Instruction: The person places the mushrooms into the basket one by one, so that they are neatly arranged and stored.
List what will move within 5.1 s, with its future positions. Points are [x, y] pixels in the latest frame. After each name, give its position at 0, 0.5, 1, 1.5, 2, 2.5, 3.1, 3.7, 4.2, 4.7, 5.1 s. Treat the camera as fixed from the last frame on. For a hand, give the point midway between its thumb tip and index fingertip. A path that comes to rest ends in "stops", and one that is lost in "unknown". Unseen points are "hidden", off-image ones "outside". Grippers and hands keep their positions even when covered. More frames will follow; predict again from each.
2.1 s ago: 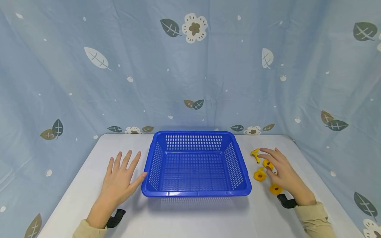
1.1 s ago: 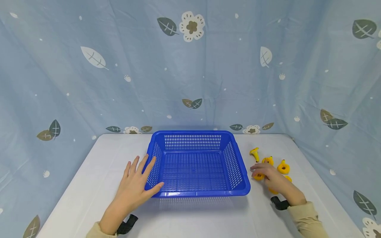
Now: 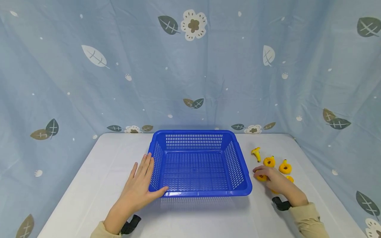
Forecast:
yellow chanterelle mushroom: [261, 178] [262, 180] [261, 178] [257, 173] [258, 164] [252, 155] [239, 141] [215, 135] [198, 133] [182, 135] [178, 142]
right hand: [262, 182] [263, 182] [260, 181] [257, 174] [258, 165] [253, 154] [240, 140] [215, 133] [197, 131] [181, 134] [176, 140]

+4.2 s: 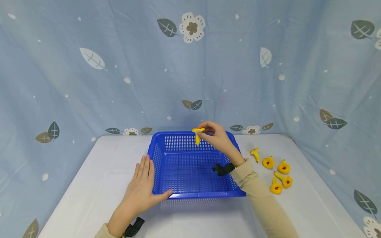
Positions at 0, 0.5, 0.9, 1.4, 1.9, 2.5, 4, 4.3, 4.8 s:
yellow chanterelle mushroom: [198, 134] [182, 137] [177, 143] [177, 151] [176, 157] stops
right hand: [196, 132] [181, 136] [175, 142] [175, 150] [175, 155] [175, 156] [179, 142] [185, 138] [200, 133]

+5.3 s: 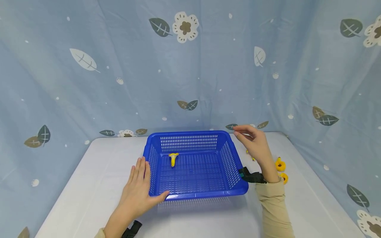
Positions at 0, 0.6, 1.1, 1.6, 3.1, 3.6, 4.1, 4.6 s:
yellow chanterelle mushroom: [251, 152] [251, 152] [251, 152] [250, 151] [250, 150] [250, 145] [250, 141] [244, 133]
right hand: [235, 132] [253, 136] [250, 144] [248, 150] [250, 148] [250, 143] [251, 138] [246, 132]

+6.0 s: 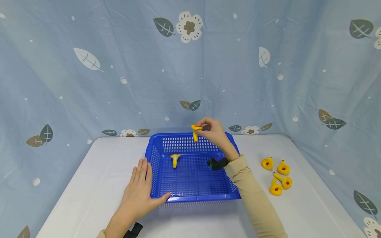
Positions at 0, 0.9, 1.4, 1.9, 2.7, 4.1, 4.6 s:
yellow chanterelle mushroom: [195, 132] [190, 149] [191, 157] stops
right hand: [195, 130] [189, 148] [189, 157] [190, 158] [190, 154] [234, 128] [260, 133]

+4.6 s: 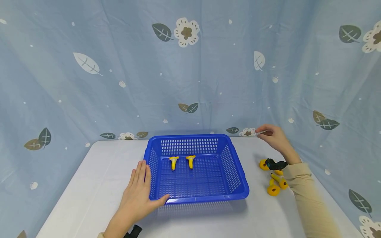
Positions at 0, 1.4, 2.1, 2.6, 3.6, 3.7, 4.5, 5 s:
yellow chanterelle mushroom: [264, 165] [263, 164] [257, 152] [252, 145] [223, 128] [220, 128] [207, 140] [207, 149]
right hand: [257, 134] [266, 166] [258, 154] [250, 144] [221, 125] [217, 125] [205, 139] [206, 149]

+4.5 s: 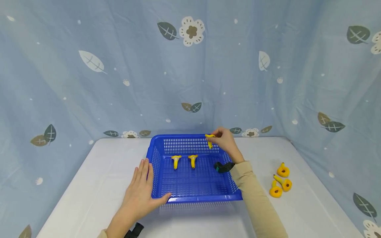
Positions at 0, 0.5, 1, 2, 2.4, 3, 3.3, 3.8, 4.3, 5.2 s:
yellow chanterelle mushroom: [210, 139] [210, 148] [209, 155] [209, 160] stops
right hand: [208, 138] [208, 148] [207, 155] [206, 159] [207, 160] [206, 156] [208, 154] [213, 145] [233, 144] [285, 149]

